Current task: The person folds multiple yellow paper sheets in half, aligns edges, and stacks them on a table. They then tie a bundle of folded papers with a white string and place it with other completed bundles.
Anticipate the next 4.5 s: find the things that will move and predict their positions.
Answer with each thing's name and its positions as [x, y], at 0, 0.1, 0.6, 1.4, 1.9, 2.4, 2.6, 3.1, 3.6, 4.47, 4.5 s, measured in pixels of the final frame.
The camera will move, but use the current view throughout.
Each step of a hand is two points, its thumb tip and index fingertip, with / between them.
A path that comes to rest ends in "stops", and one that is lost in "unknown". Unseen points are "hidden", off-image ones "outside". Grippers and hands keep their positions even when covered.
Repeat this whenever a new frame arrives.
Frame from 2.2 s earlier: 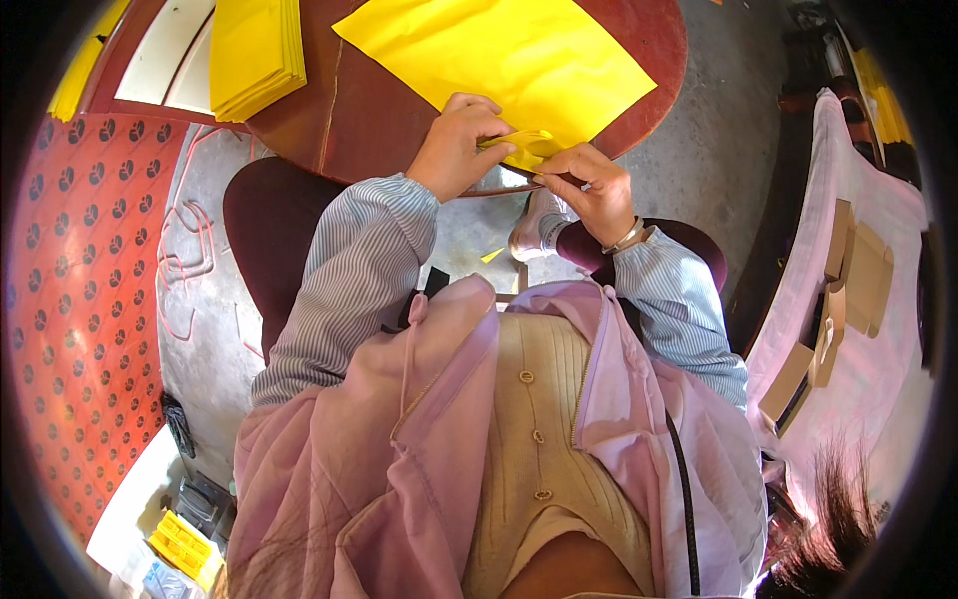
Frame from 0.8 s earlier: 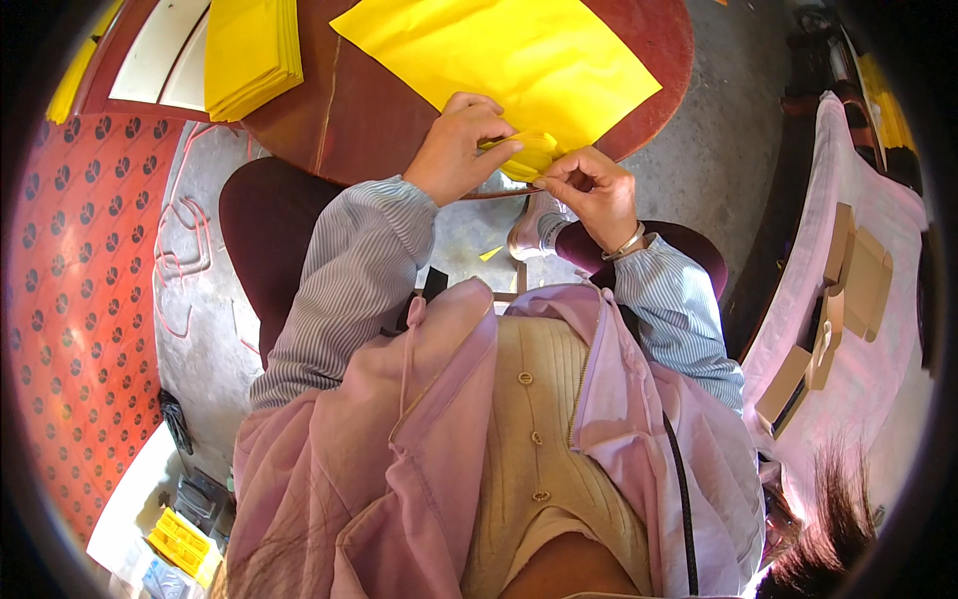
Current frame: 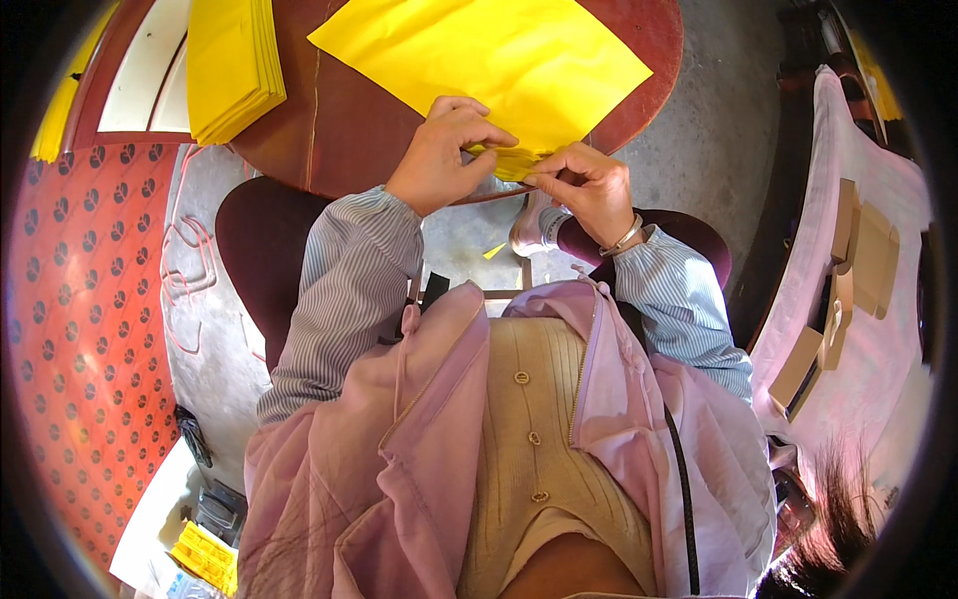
left hand: [489, 156]/[506, 140] [485, 158]/[508, 141] [493, 163]/[508, 144] [493, 164]/[507, 144] [496, 164]/[506, 145] [495, 165]/[502, 145] [499, 164]/[501, 143] [493, 170]/[503, 142] [573, 174]/[574, 136] [363, 81]/[358, 24] [363, 84]/[353, 19]

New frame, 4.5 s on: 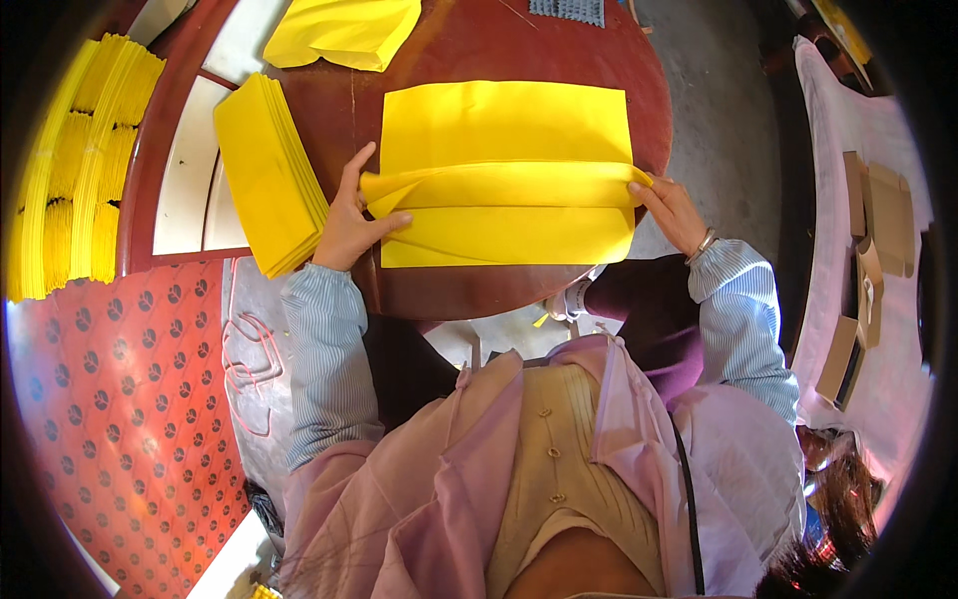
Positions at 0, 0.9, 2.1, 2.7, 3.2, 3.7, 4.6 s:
yellow paper sheet with lengthwise creases: [506, 159] [505, 156] [508, 149] [508, 139] [504, 139] [492, 126] [485, 72]
left hand: [404, 212]/[378, 147] [399, 200]/[350, 161] [401, 188]/[380, 141] [493, 177]/[454, 133] [441, 179]/[394, 145] [392, 193]/[380, 175] [415, 50]/outside
right hand: [634, 183]/[629, 186] [614, 192]/[637, 171] [605, 196]/[631, 141] [572, 173]/[589, 122] [588, 175]/[601, 138] [544, 161]/[559, 120] [620, 90]/[603, 65]

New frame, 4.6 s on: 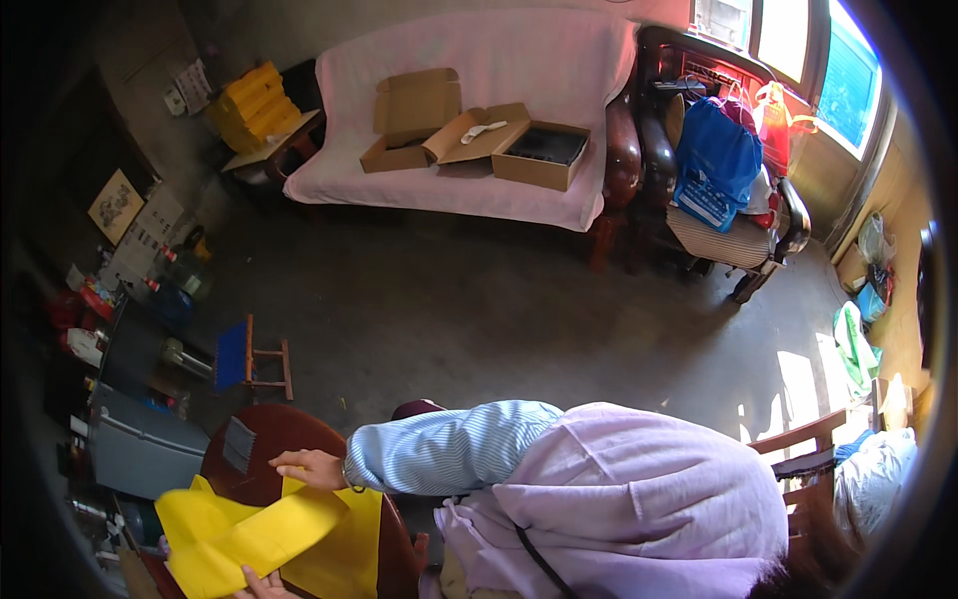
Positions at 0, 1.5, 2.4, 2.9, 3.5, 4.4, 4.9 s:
yellow paper sheet with lengthwise creases: [266, 539] [365, 543] [359, 545] [365, 543] stops
left hand: [247, 566]/[222, 555] [353, 509]/[319, 509] [365, 564]/[328, 579] [371, 570]/[333, 583] [364, 543]/[348, 528] [372, 541]/[353, 524] [378, 549]/[365, 535]
right hand: [279, 471]/[272, 464] [350, 475]/[338, 457] [299, 467]/[275, 462] [284, 456]/[271, 450] [325, 481]/[315, 472] [364, 471]/[350, 481] [370, 468]/[364, 484]

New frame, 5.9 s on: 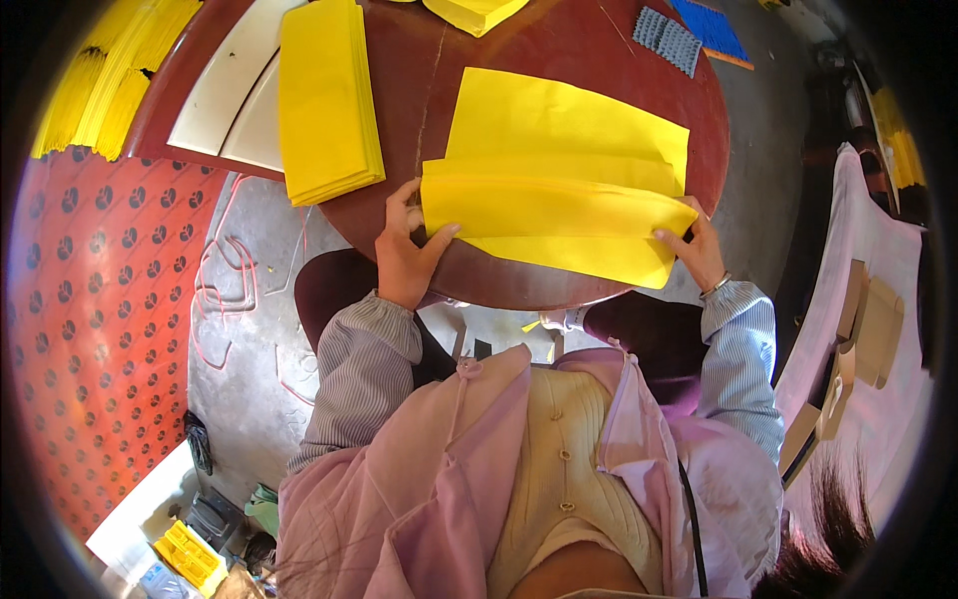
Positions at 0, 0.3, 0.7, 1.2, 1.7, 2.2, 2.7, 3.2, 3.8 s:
yellow paper sheet with lengthwise creases: [551, 201] [552, 199] [550, 200] [549, 203] [553, 199] [551, 193] [558, 168] [553, 163] [547, 156]
left hand: [454, 230]/[416, 181] [447, 228]/[427, 205] [439, 222]/[396, 182] [441, 222]/[401, 177] [473, 221]/[488, 184] [536, 210]/[504, 159] [534, 177]/[500, 124] [510, 254]/[521, 227] [554, 231]/[551, 188]
right hand: [657, 229]/[664, 210] [662, 221]/[676, 198] [662, 219]/[685, 195] [663, 220]/[685, 198] [659, 217]/[677, 194] [643, 204]/[658, 176] [626, 188]/[646, 152] unknown

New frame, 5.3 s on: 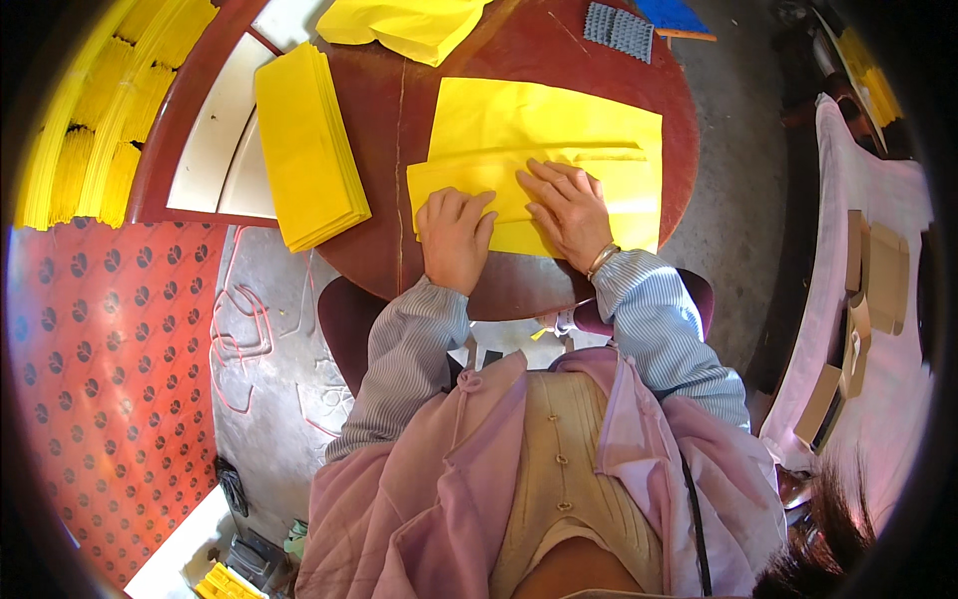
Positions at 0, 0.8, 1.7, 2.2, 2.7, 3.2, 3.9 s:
yellow paper sheet with lengthwise creases: [527, 186] [528, 194] [529, 199] [534, 205] [539, 200] [535, 210] [530, 209]
left hand: [490, 218]/[488, 198] [483, 240]/[484, 222] [478, 246]/[480, 222] [474, 259]/[477, 245] [493, 233]/[498, 216] [456, 242]/[446, 246] [459, 251]/[470, 232]
right hand: [533, 207]/[524, 174] [544, 226]/[524, 214] [596, 225]/[595, 211] [588, 249]/[584, 232] [597, 235]/[594, 214] [625, 240]/[629, 234] [629, 233]/[631, 227]

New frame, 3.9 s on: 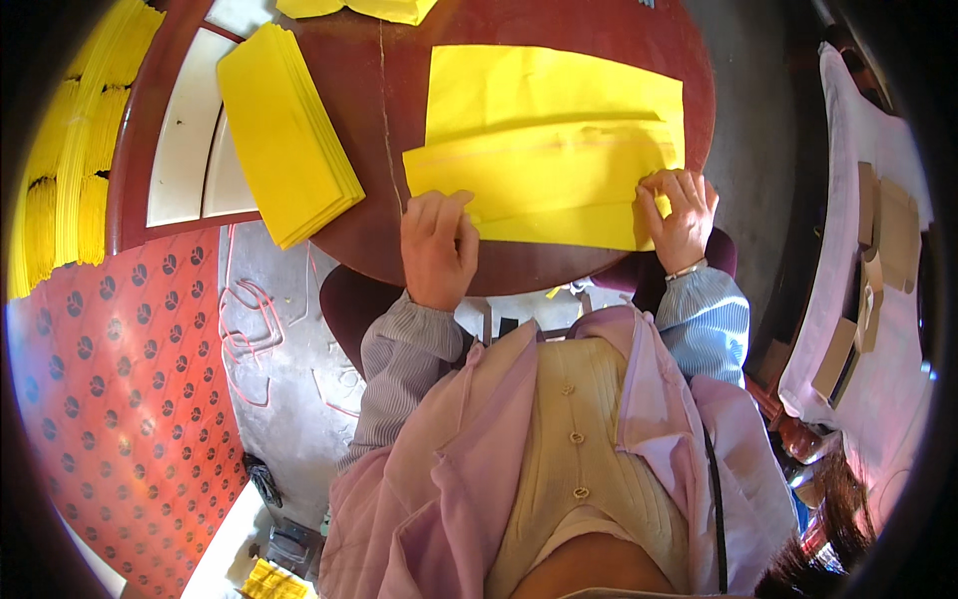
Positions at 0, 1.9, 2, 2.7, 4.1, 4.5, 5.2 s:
yellow paper sheet with lengthwise creases: [539, 169] [531, 169] [530, 169] [558, 162] [537, 175] [537, 170] [548, 170]
left hand: [465, 222]/[475, 201] [480, 223]/[478, 206] [479, 222]/[477, 204] [438, 172]/[431, 142] [444, 186]/[409, 166] [503, 193]/[483, 145] [513, 204]/[480, 147]
right hand: [648, 189]/[650, 183] [591, 199]/[590, 190] [591, 198]/[590, 189] [682, 154]/[680, 140] [627, 138]/[622, 117] unknown

